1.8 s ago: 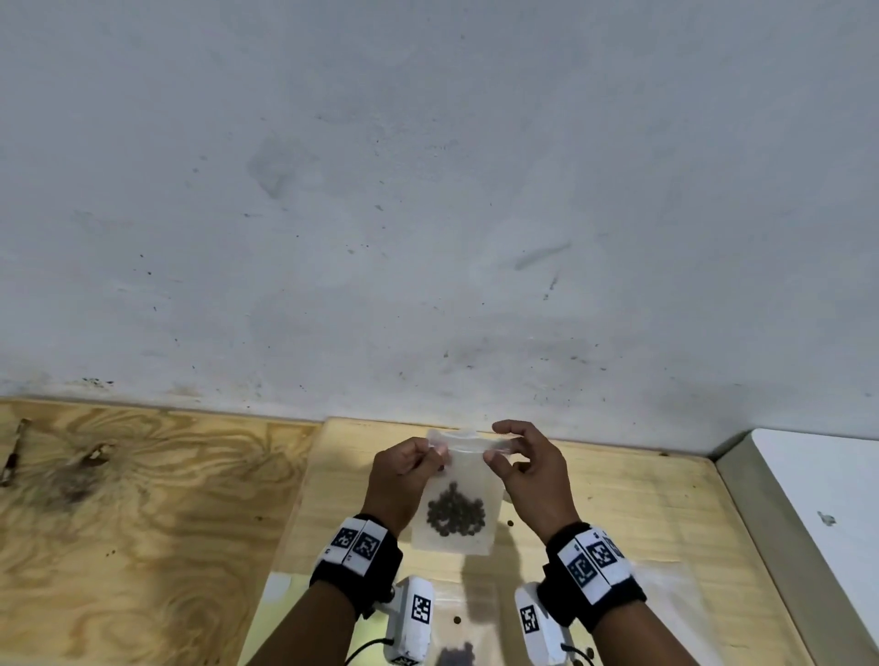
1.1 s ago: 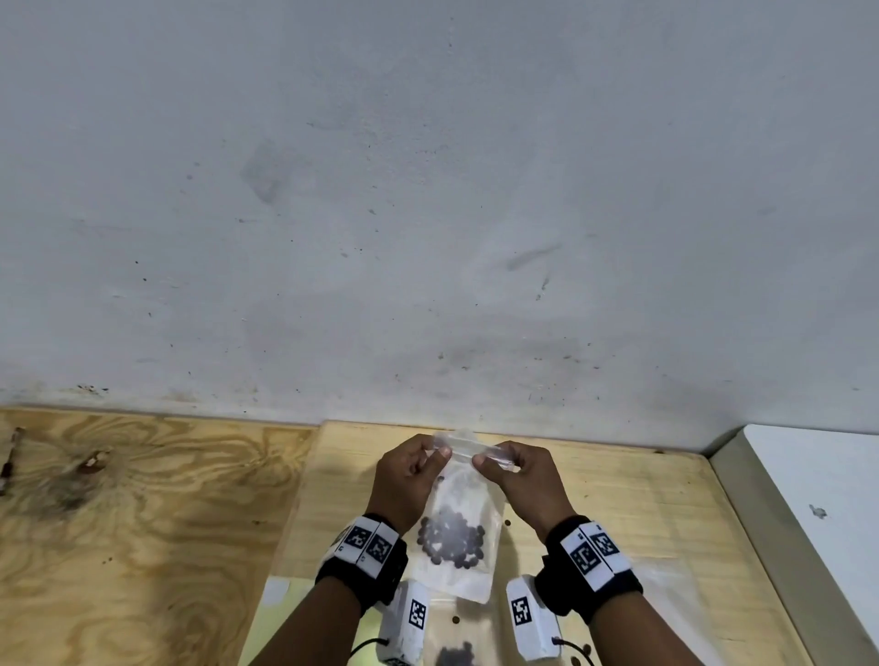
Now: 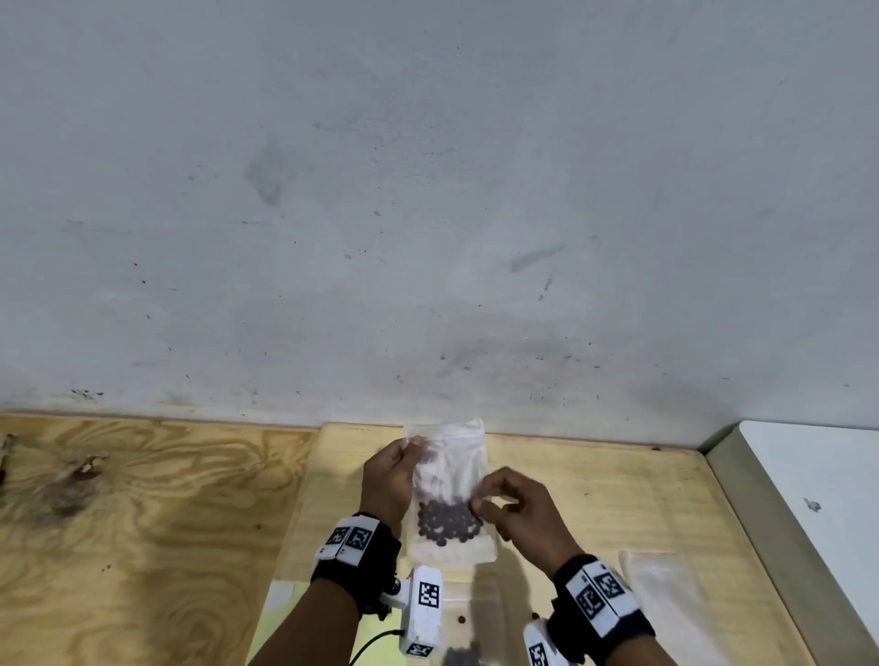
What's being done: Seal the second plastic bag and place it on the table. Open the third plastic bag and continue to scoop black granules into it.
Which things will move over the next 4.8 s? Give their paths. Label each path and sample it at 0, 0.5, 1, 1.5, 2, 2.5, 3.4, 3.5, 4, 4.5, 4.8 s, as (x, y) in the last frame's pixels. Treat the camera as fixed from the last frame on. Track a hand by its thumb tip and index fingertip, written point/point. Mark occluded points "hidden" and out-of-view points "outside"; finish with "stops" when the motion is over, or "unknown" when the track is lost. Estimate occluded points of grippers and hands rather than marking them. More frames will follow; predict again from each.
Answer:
clear zip bag with black granules: (449, 494) (459, 603) (460, 660) (463, 636) stops
clear plastic zip bag: (672, 607) (672, 607) (672, 607) (674, 599) (671, 622) (679, 621) (666, 605) (640, 601) (504, 545) (448, 540) (454, 500)
left hand: (419, 443)/(429, 451) (427, 628)/(436, 607) outside/(442, 659) (594, 611)/(588, 613) (672, 615)/(639, 597) (660, 614)/(644, 592) (631, 567)/(663, 570) (611, 561)/(645, 568) (520, 534)/(501, 550) (431, 512)/(432, 531) (441, 512)/(425, 535)
right hand: (475, 504)/(483, 498) (490, 624)/(486, 598) outside (658, 633)/(666, 618) (696, 621)/(709, 614) (705, 624)/(719, 627) (710, 602)/(721, 564) (695, 578)/(699, 542) (521, 569)/(518, 546) (446, 521)/(450, 527) (476, 487)/(478, 491)

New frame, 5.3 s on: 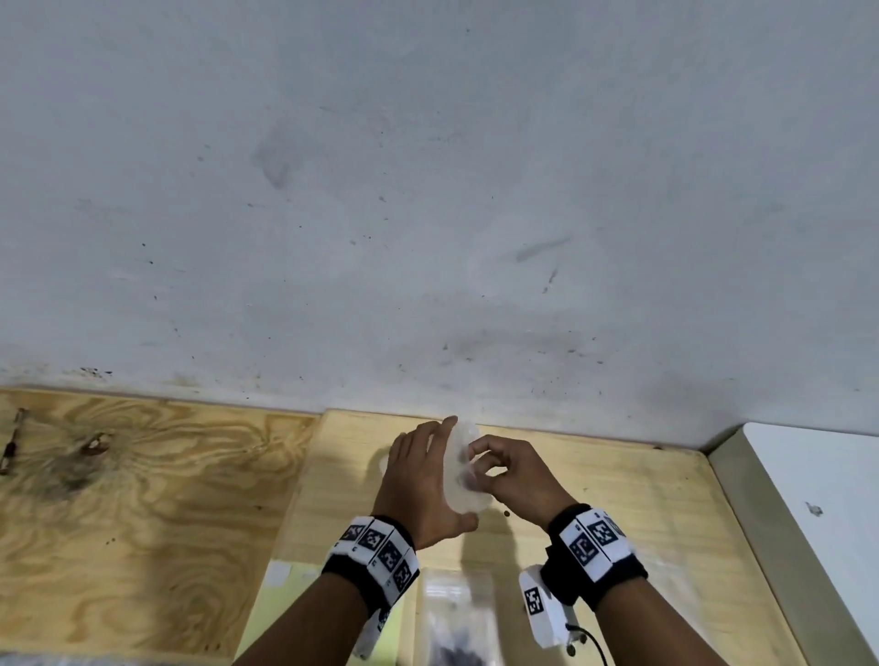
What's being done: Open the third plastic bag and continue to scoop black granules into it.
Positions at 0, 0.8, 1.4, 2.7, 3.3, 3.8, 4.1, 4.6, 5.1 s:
clear plastic zip bag: (463, 471) (432, 478) (446, 475) (427, 487) (427, 482) (432, 480) (427, 492) (421, 485) (417, 484)
metal spoon: hidden hidden (485, 476) (490, 481) (497, 467) (507, 444) (492, 442) (497, 461) (486, 467)
left hand: (478, 519)/(452, 424) (442, 509)/(428, 466) (469, 489)/(458, 450) (446, 495)/(435, 452) (447, 484)/(437, 449) (454, 487)/(433, 447) (449, 491)/(437, 461) (435, 482)/(427, 461) (431, 484)/(424, 455)
right hand: (466, 480)/(465, 467) (489, 467)/(486, 457) (496, 472)/(501, 479) (497, 473)/(503, 476) (510, 461)/(522, 465) (529, 436)/(539, 447) (508, 434)/(525, 442) (499, 457)/(511, 464) (492, 463)/(509, 472)

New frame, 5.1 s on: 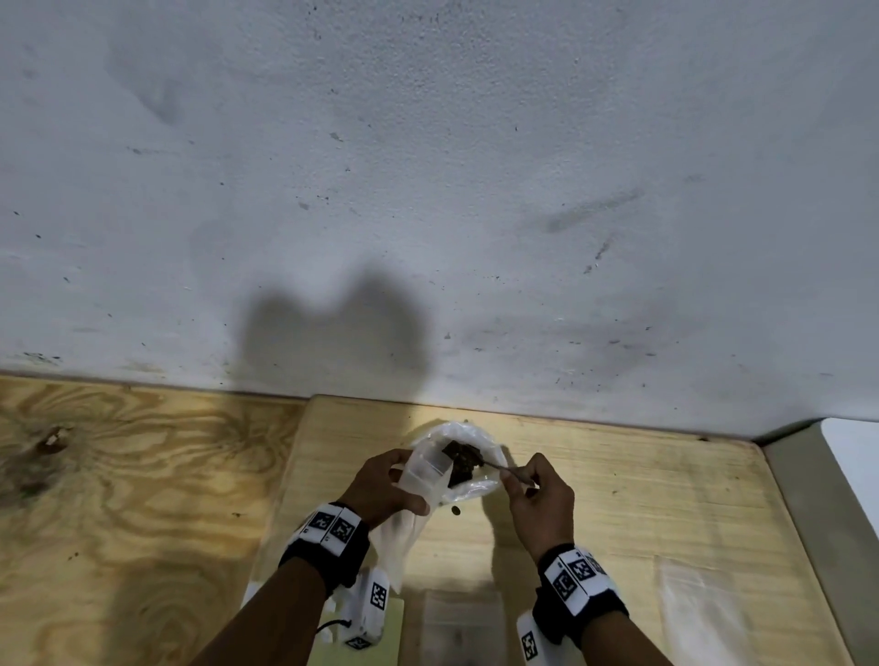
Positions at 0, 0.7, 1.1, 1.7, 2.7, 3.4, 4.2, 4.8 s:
metal spoon: (497, 467) (505, 466) (514, 449) (507, 469) (481, 475) (515, 458) (501, 474) hidden
left hand: (430, 510)/(423, 462) (420, 510)/(424, 470) (430, 517)/(427, 466) (428, 517)/(430, 468) (425, 515)/(431, 464) (440, 531)/(426, 459) (440, 527)/(421, 459) (453, 536)/(434, 453)
right hand: (505, 473)/(526, 489) (520, 471)/(535, 477) (541, 457)/(557, 469) (518, 471)/(534, 484) (491, 485)/(517, 496) (539, 466)/(565, 482) (530, 481)/(546, 501) (453, 504)/(453, 481)

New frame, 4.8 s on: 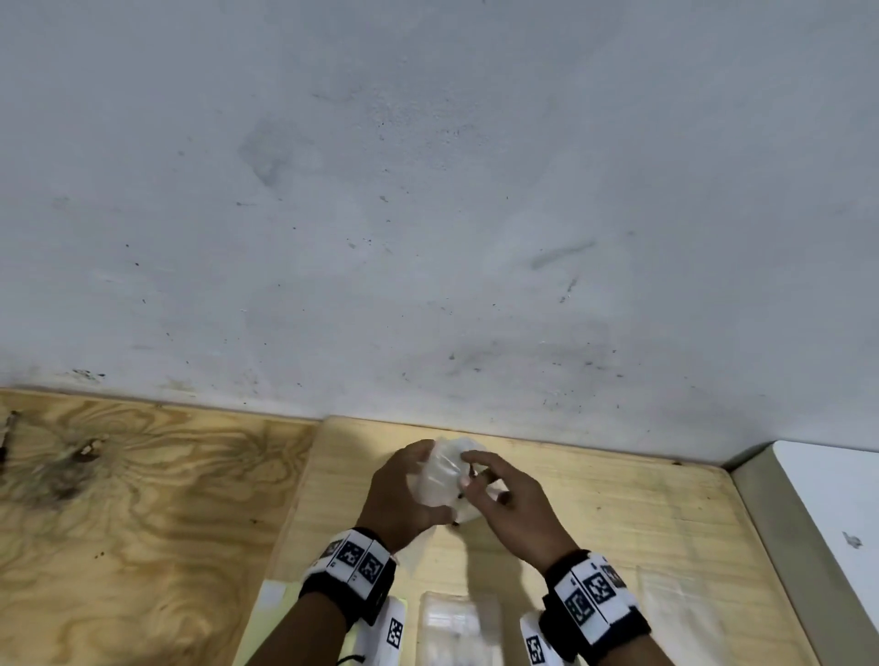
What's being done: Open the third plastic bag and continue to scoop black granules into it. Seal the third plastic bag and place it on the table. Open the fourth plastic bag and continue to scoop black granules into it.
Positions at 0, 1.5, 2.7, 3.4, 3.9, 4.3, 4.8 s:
clear plastic zip bag: (437, 488) (450, 515) outside outside stops
clear plastic zip bag: (683, 617) (683, 617) (683, 617) (656, 640) (642, 601) (538, 571) (438, 557)
left hand: (457, 516)/(441, 448) (425, 462)/(434, 470) (507, 660)/(501, 645) (688, 661)/outside (660, 618)/(651, 601) (538, 574)/(563, 560) (431, 552)/(413, 538)
right hand: (458, 483)/(458, 467) (471, 498)/(497, 491) outside outside (723, 662)/(733, 652) (612, 574)/(610, 536) (461, 580)/(465, 568)

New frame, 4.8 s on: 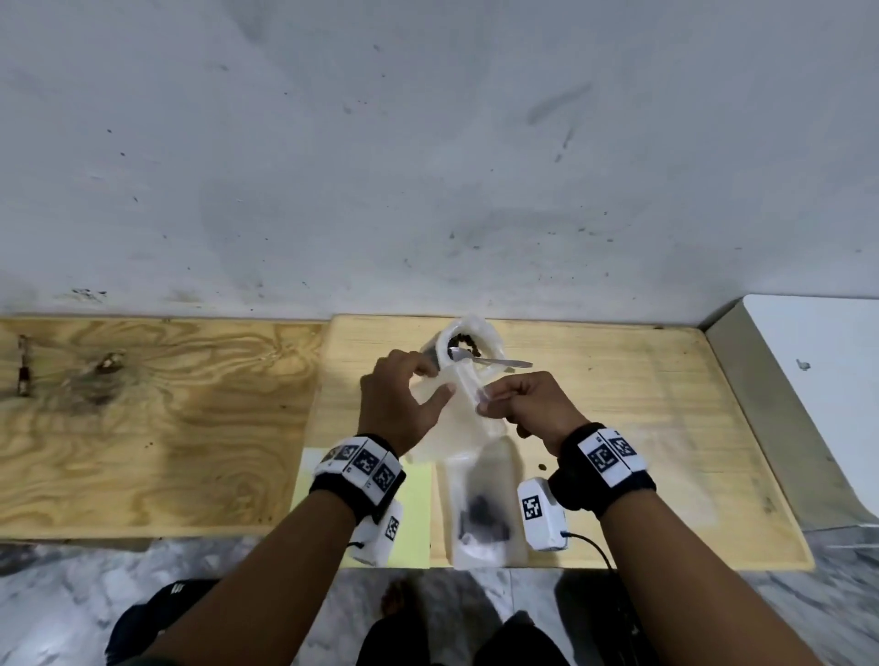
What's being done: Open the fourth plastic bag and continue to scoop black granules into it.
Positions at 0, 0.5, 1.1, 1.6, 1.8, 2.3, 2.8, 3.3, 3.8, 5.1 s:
clear plastic zip bag: (453, 415) (471, 404) (484, 382) (473, 367) (470, 369) (454, 383) (445, 380) (440, 380) (431, 376) (426, 380)
metal spoon: (489, 360) (489, 360) (489, 360) (489, 360) (489, 360) (489, 360) (491, 362) (493, 335) (502, 336) (479, 353)
left hand: (453, 390)/(436, 381) (449, 381)/(448, 393) (477, 363)/(461, 385) (493, 407)/(469, 324) (479, 402)/(470, 326) (471, 406)/(457, 358) (474, 367)/(455, 346) (466, 359)/(445, 344) (457, 353)/(434, 334) (451, 361)/(434, 347)
right hand: (480, 412)/(483, 403) (466, 388)/(467, 388) (503, 353)/(502, 351) (484, 369)/(481, 359) (488, 370)/(474, 360) (492, 373)/(482, 368) (506, 363)/(522, 360) (505, 328)/(516, 333) (508, 339)/(517, 342) (495, 354)/(514, 356)

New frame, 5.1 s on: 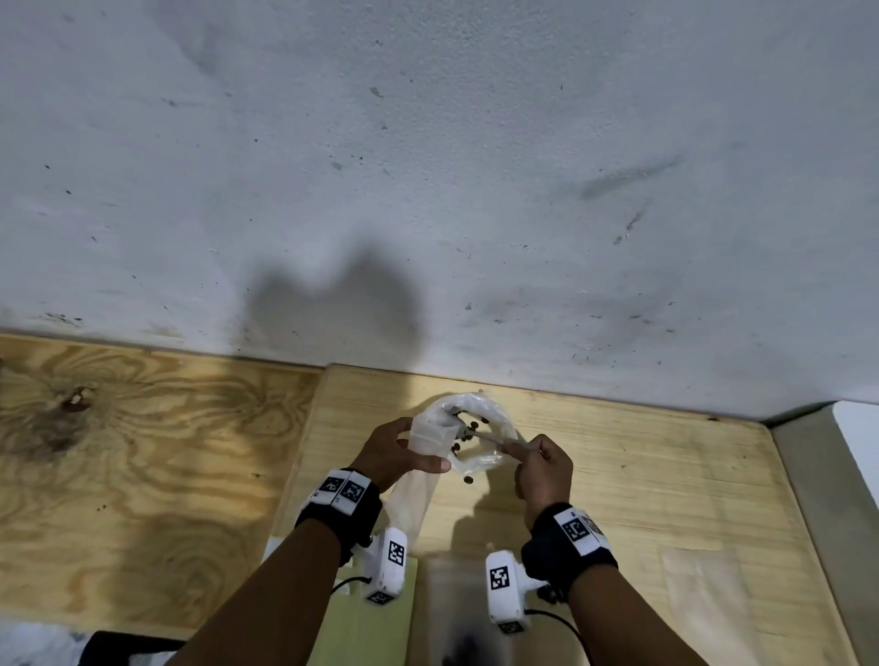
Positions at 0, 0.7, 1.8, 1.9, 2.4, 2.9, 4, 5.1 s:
metal spoon: (489, 438) (525, 436) (519, 429) (512, 424) (483, 430) (477, 452) (496, 449) (519, 432)
left hand: (451, 467)/(435, 431) (457, 490)/(428, 430) (444, 461)/(433, 420) (445, 461)/(431, 418) (440, 462)/(424, 415) (447, 466)/(431, 416) (447, 482)/(430, 425) (450, 483)/(433, 431)
right hand: (508, 449)/(531, 462) (569, 444)/(598, 465) (530, 438)/(542, 455) (523, 435)/(535, 452) (497, 444)/(513, 461) (479, 458)/(504, 476) (524, 468)/(555, 484) (543, 441)/(562, 464)

